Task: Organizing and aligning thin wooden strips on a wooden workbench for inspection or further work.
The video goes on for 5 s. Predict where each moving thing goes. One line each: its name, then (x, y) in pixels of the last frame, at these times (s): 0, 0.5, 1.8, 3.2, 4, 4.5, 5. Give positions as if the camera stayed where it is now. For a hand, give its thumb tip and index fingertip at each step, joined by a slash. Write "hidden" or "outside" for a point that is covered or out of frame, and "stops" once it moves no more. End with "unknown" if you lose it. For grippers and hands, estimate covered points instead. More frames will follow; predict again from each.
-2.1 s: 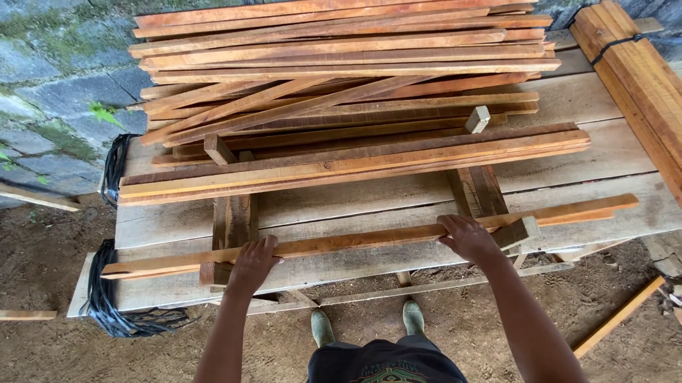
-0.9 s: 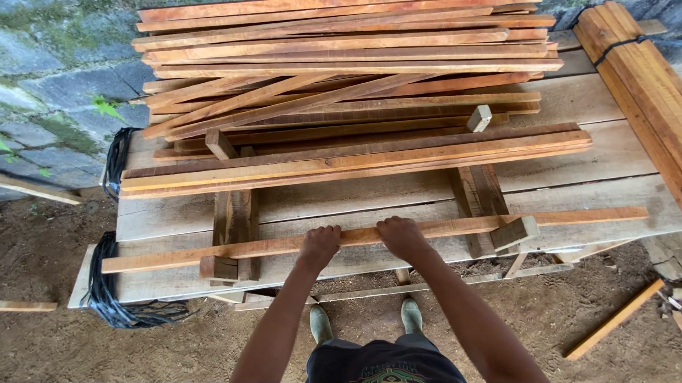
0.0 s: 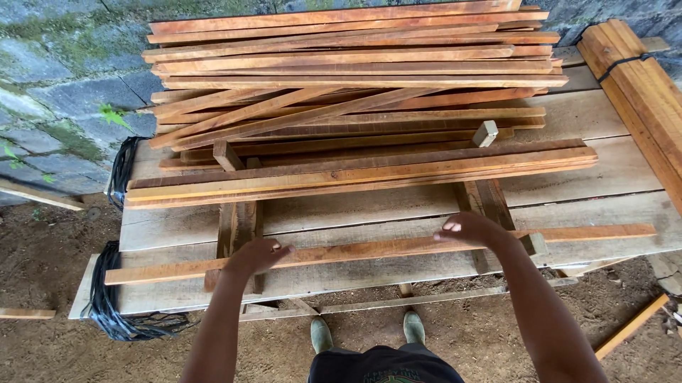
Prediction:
yellow-brown wooden strip: (362, 182) (362, 179) (370, 237) stops
dark brown wooden strip: hidden hidden hidden hidden (361, 178) (362, 208) (365, 225)
left hand: (292, 248)/(277, 251) (277, 200)/(274, 177) (298, 244)/(286, 246) (263, 250)/(261, 242) (274, 187)/(271, 168) (278, 224)/(276, 209) (284, 226)/(276, 235)
right hand: (433, 236)/(442, 235) (437, 181)/(439, 166) (428, 232)/(437, 231) (460, 230)/(460, 226) (427, 171)/(426, 152) (433, 210)/(432, 194) (431, 210)/(439, 215)

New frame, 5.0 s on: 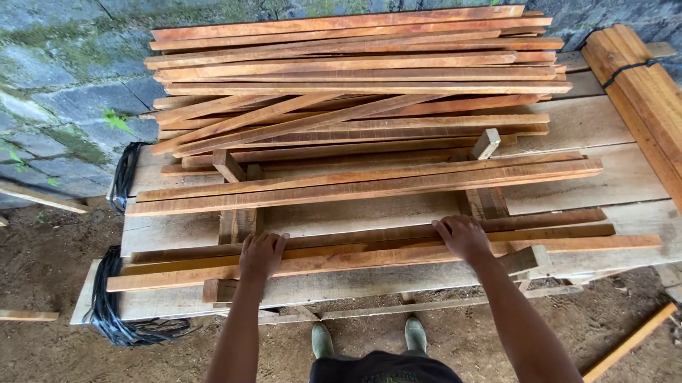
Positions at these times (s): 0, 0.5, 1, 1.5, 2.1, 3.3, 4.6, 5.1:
left hand: (286, 235)/(278, 244) (282, 272)/(269, 257) (276, 251)/(263, 246) (281, 263)/(269, 248) (282, 255)/(272, 246) (275, 252)/(265, 240) (294, 250)/(283, 250) (287, 225)/(285, 232)
right hand: (435, 222)/(442, 226) (448, 246)/(455, 243) (449, 233)/(456, 226) (450, 242)/(460, 234) (441, 248)/(451, 233) (452, 243)/(458, 233) (444, 237)/(451, 233) (432, 219)/(441, 220)

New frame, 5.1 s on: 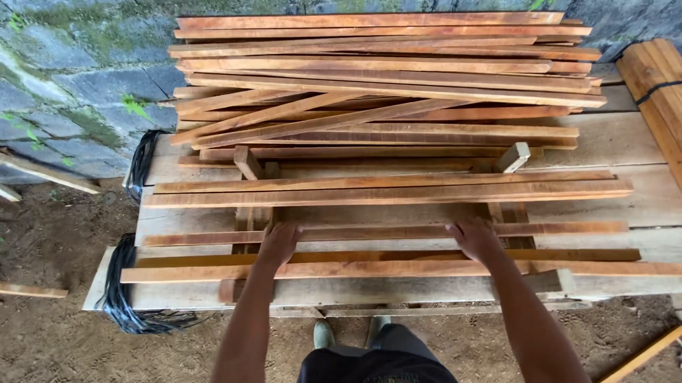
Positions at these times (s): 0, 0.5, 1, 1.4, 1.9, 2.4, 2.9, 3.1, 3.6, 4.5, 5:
saw-marked brown wooden strip: (386, 196) (386, 196) (386, 196) (386, 196) (386, 196) (386, 196) (386, 196) (386, 196) (386, 196) (386, 233) (385, 242)
left hand: (300, 227)/(296, 234) (302, 248)/(294, 245) (300, 245)/(292, 235) (305, 252)/(294, 242) (304, 244)/(295, 247) (298, 246)/(290, 243) (310, 256)/(297, 245) (327, 257)/(311, 253) (335, 252)/(327, 238) (307, 239)/(302, 232) (309, 251)/(302, 239)
right hand: (448, 230)/(457, 231) (445, 244)/(456, 245) (451, 240)/(458, 232) (445, 244)/(458, 238) (452, 240)/(463, 238) (451, 238)/(463, 240) (444, 251)/(460, 239) (430, 256)/(442, 244) (414, 242)/(424, 233) (446, 237)/(452, 225) (446, 249)/(456, 237)

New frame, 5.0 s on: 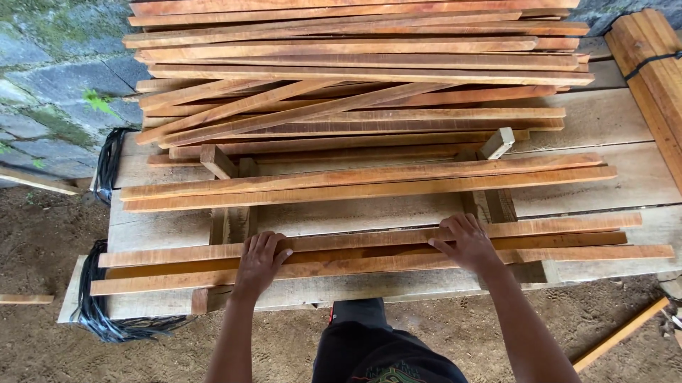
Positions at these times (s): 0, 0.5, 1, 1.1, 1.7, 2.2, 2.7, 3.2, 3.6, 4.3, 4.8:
saw-marked brown wooden strip: (369, 238) (367, 251) (367, 252) (366, 254) (368, 242) (372, 252) (367, 230) (367, 225) (368, 215) (368, 208) (368, 208)
left hand: (291, 251)/(283, 239) (283, 261)/(279, 249) (280, 259)/(276, 255) (279, 263)/(274, 255) (285, 259)/(265, 250) (279, 267)/(260, 250) (274, 241)/(258, 226) (275, 238)/(262, 231) (285, 226)/(270, 208) (289, 241)/(278, 240) (286, 249)/(275, 241)
right hand: (432, 242)/(442, 228) (441, 245)/(445, 239) (445, 246)/(450, 239) (448, 251)/(451, 240) (447, 247)/(457, 230) (454, 249)/(466, 236) (445, 232)/(458, 218) (437, 223)/(450, 215) (431, 217)/(442, 199) (422, 232)/(437, 233) (427, 239)/(441, 233)

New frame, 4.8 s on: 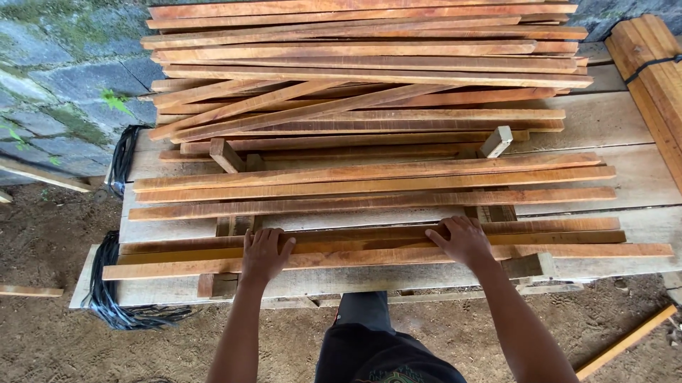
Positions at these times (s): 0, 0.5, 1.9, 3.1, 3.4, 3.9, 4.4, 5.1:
saw-marked brown wooden strip: (371, 202) (371, 202) (371, 202) (371, 202) (372, 202) (371, 224) (371, 233) (373, 234)
left hand: (291, 241)/(280, 233) (280, 249)/(274, 236) (289, 248)/(270, 236) (288, 223)/(276, 200) (289, 223)/(278, 199) (285, 226)/(273, 216) (298, 240)/(280, 246) (297, 200)/(293, 191)
right hand: (428, 233)/(442, 229) (439, 240)/(447, 227) (437, 237)/(452, 225) (437, 210)/(446, 191) (436, 213)/(445, 192) (437, 211)/(450, 219) (426, 231)/(444, 238) (418, 184)/(430, 173)

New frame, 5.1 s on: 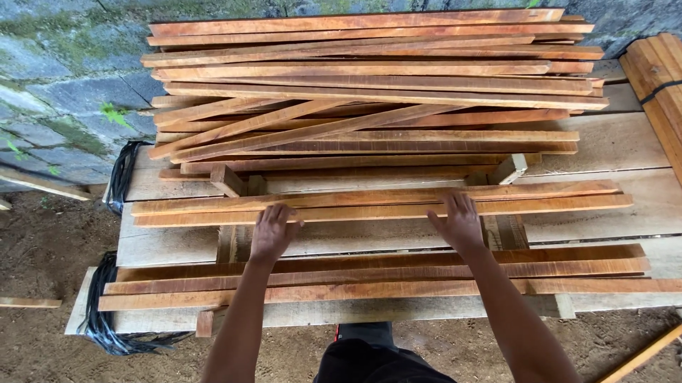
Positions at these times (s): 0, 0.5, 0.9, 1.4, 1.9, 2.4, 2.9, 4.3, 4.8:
wavy reddish-orange wooden strip: (375, 198) (373, 200) (374, 229) (373, 251) (372, 257) stops
golden wooden strip: (382, 213) (382, 213) (382, 213) (382, 213) (382, 213) (382, 213) (382, 213) (381, 233) (379, 247)
left hand: (298, 223)/(295, 213) (288, 211)/(286, 193) (294, 238)/(285, 227) (281, 241)/(275, 249) (287, 260)/(280, 257) (290, 264)/(276, 253) (288, 262)/(280, 253) (297, 226)/(287, 227) (305, 252)/(289, 254)
right hand: (426, 209)/(438, 197) (437, 205)/(443, 189) (437, 230)/(442, 217) (442, 241)/(455, 241) (446, 253)/(457, 246) (449, 258)/(459, 249) (448, 250)/(451, 243) (434, 225)/(448, 227) (427, 246)/(443, 250)

